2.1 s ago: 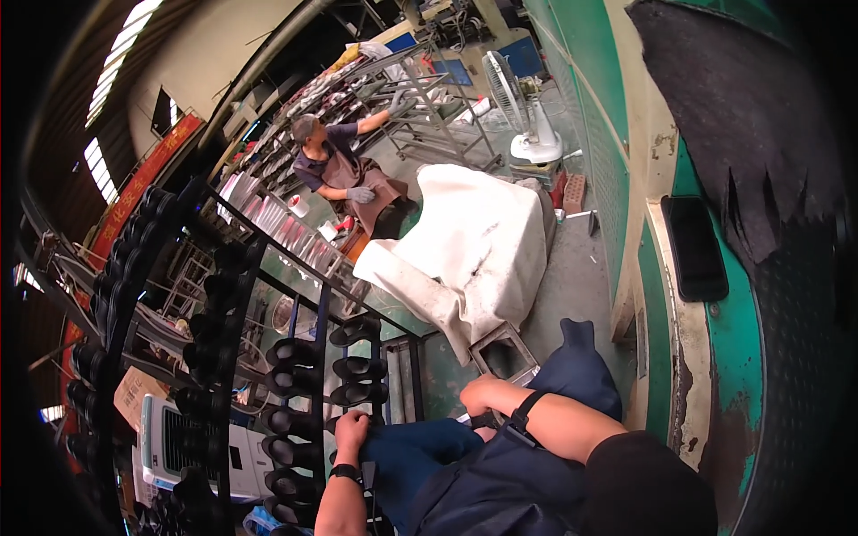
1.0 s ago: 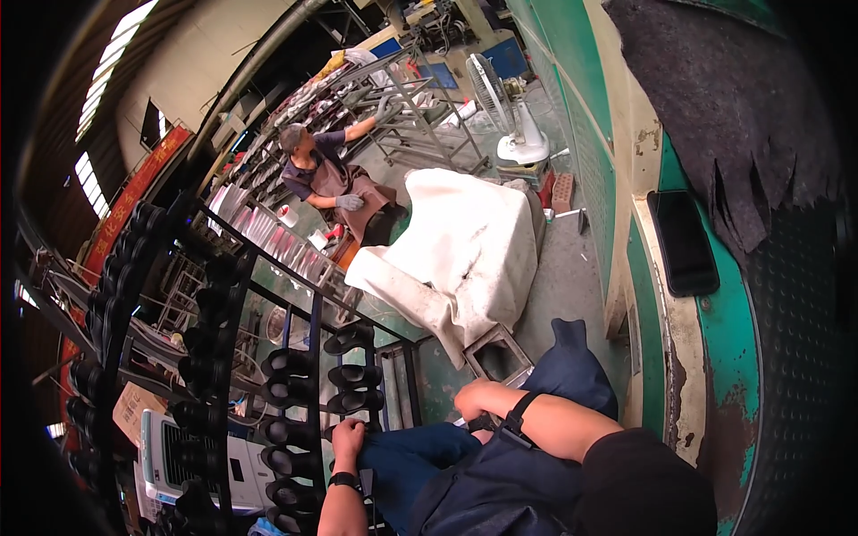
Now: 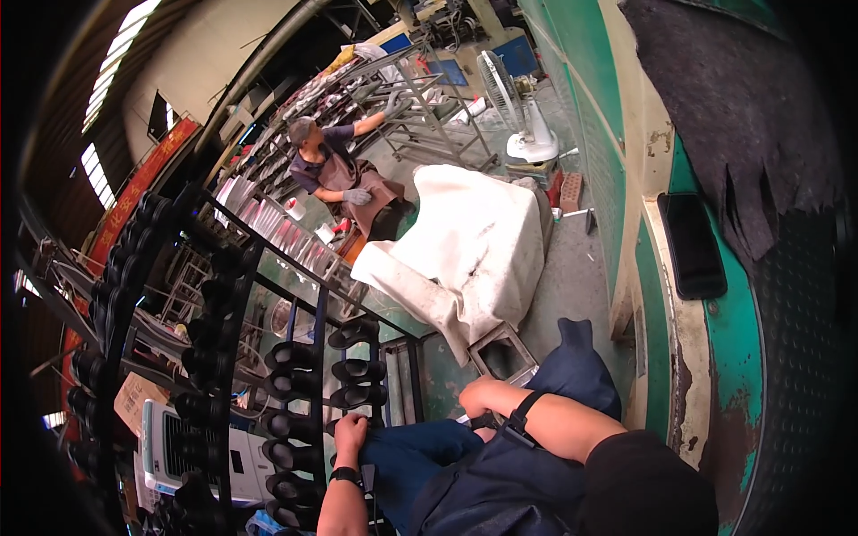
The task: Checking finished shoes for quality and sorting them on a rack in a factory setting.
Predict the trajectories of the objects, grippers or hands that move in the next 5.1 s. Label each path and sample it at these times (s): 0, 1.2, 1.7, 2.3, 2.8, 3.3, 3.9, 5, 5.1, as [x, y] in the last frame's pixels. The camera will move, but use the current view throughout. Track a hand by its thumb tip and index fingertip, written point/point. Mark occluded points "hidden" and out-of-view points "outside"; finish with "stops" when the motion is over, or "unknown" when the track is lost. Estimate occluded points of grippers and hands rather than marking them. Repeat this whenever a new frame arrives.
left hand: [363, 419]/[365, 417] [364, 419]/[365, 417] [363, 419]/[365, 417] [364, 419]/[366, 417] [364, 419]/[366, 417] [369, 419]/[370, 416] [369, 417]/[371, 414] [382, 402]/[384, 399] [386, 398]/[388, 394]

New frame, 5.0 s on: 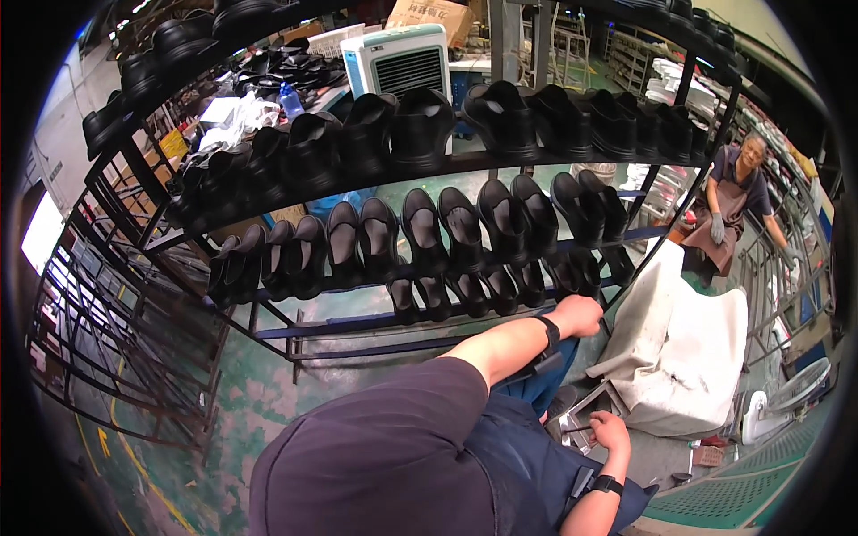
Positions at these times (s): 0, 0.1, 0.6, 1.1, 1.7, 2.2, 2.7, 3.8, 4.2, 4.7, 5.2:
left hand: [591, 325]/[590, 323] [597, 330]/[597, 328] [630, 361]/[626, 359] [639, 370]/[635, 373] [638, 368]/[634, 370] [632, 362]/[631, 362] [639, 339]/[638, 342] [622, 345]/[620, 345] stops
right hand: [593, 420]/[592, 415] [593, 420]/[592, 414] [593, 422]/[593, 413] [601, 422]/[600, 417] [651, 414]/[650, 418] [651, 428]/[645, 426] [667, 436]/[666, 438] [646, 399]/[645, 405] [661, 397]/[659, 393] [655, 393]/[653, 390] [650, 396]/[649, 392]

